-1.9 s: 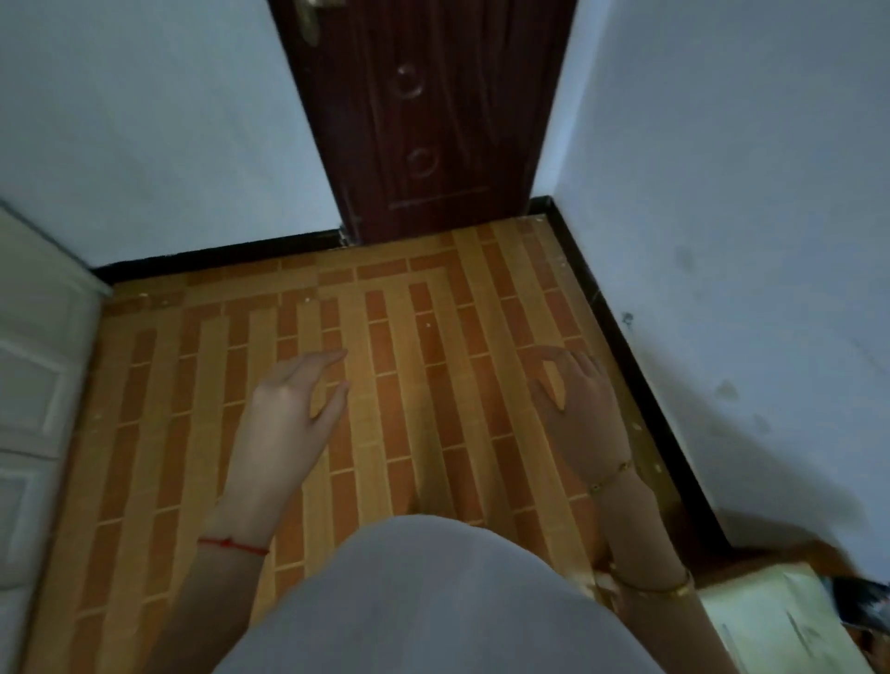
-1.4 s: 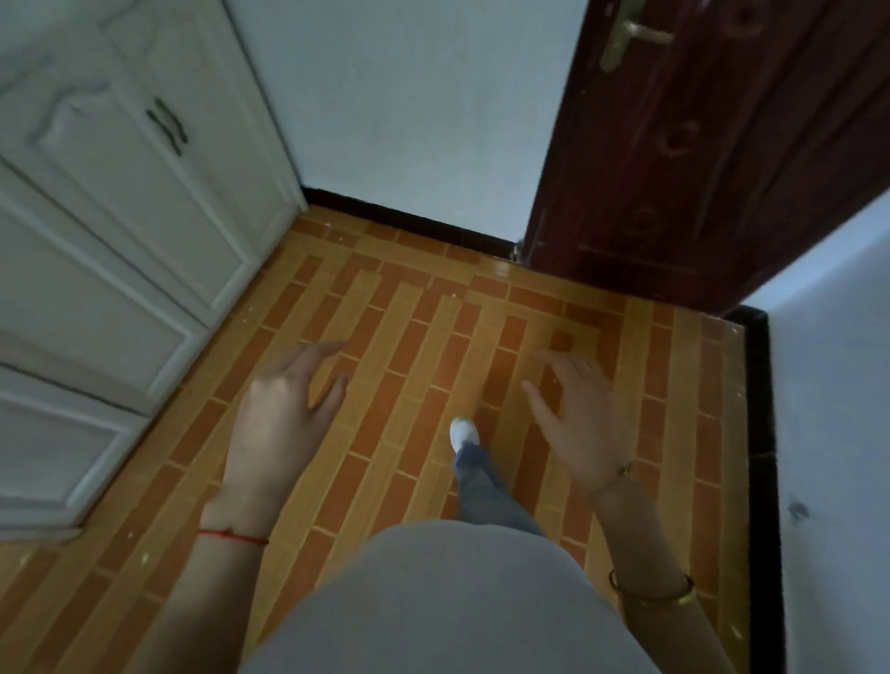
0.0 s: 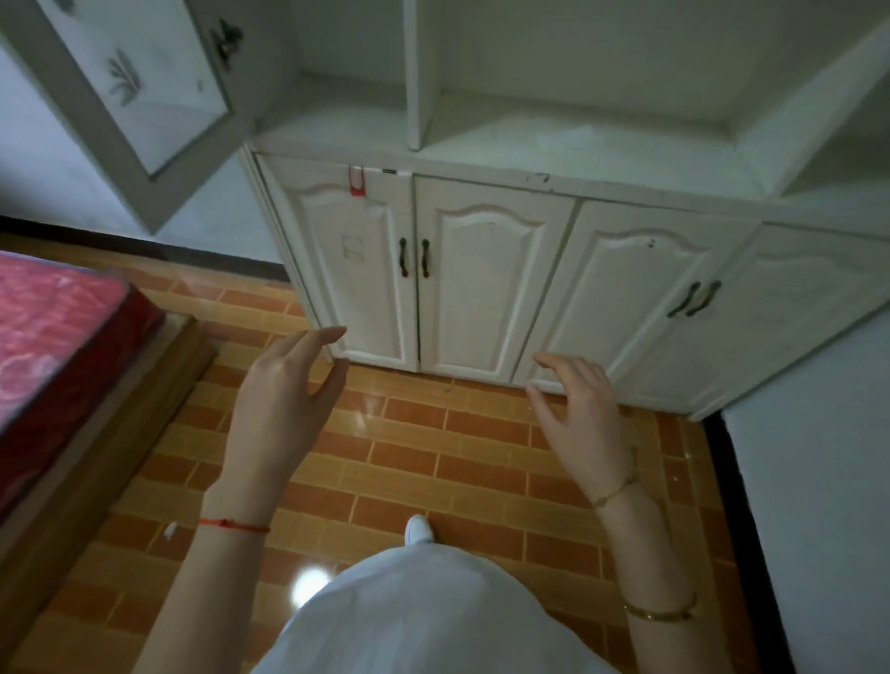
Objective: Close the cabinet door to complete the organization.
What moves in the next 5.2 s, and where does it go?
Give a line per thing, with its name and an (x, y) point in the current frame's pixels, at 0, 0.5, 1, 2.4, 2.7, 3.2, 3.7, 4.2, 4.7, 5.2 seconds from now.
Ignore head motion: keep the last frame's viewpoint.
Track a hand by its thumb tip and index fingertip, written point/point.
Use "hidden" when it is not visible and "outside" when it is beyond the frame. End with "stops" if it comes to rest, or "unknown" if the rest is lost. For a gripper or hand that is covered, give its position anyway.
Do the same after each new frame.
white glass cabinet door with red leaf decal: (132, 69) (132, 69) (132, 69) outside outside outside outside outside outside outside
left hand: (343, 368)/(341, 333) (276, 235)/(269, 209) (237, 148)/(221, 122) outside outside outside outside outside outside outside
right hand: (532, 387)/(535, 360) (432, 236)/(431, 214) (364, 136)/(356, 118) outside outside outside outside outside outside outside

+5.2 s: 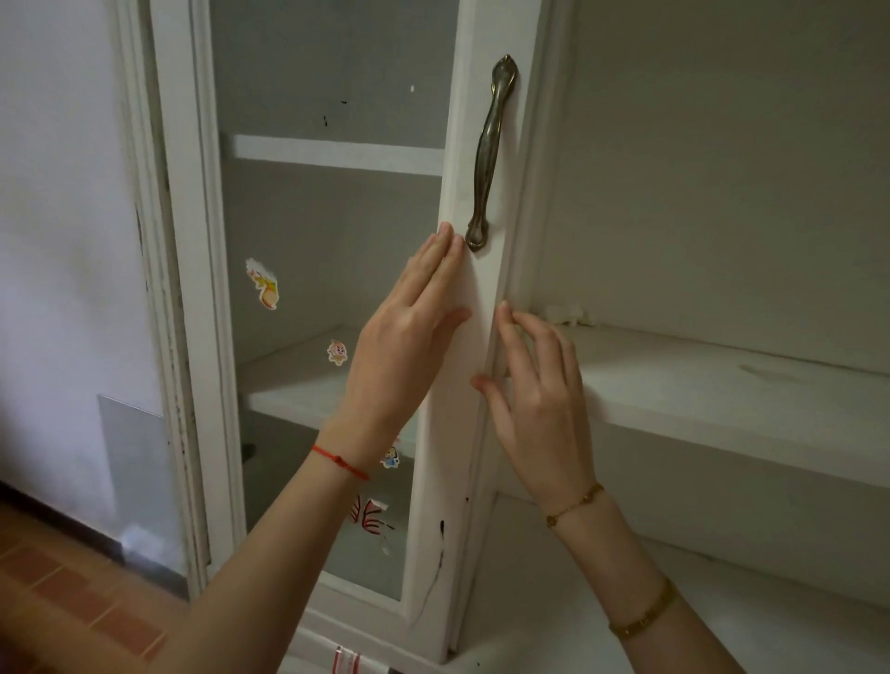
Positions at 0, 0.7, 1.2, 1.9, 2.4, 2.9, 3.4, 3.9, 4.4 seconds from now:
white glass cabinet door with red leaf decal: (341, 229) (253, 356) (253, 356) hidden hidden hidden hidden hidden hidden
left hand: (458, 309)/(451, 241) outside/(373, 603) outside unknown
right hand: (483, 373)/(512, 308) outside unknown

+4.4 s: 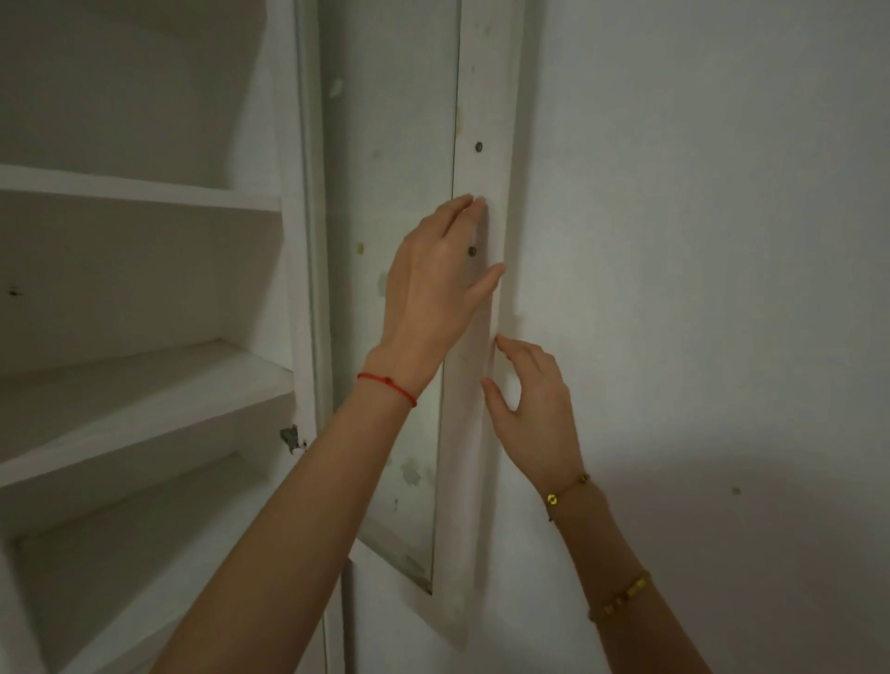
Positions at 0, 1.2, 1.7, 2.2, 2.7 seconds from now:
white glass cabinet door with cartoon sticker cluster: (410, 264) (200, 250) (240, 252) (245, 249) (237, 253)
left hand: (497, 264)/(473, 204) outside outside outside outside
right hand: (488, 379)/(499, 338) (4, 443)/outside outside outside outside

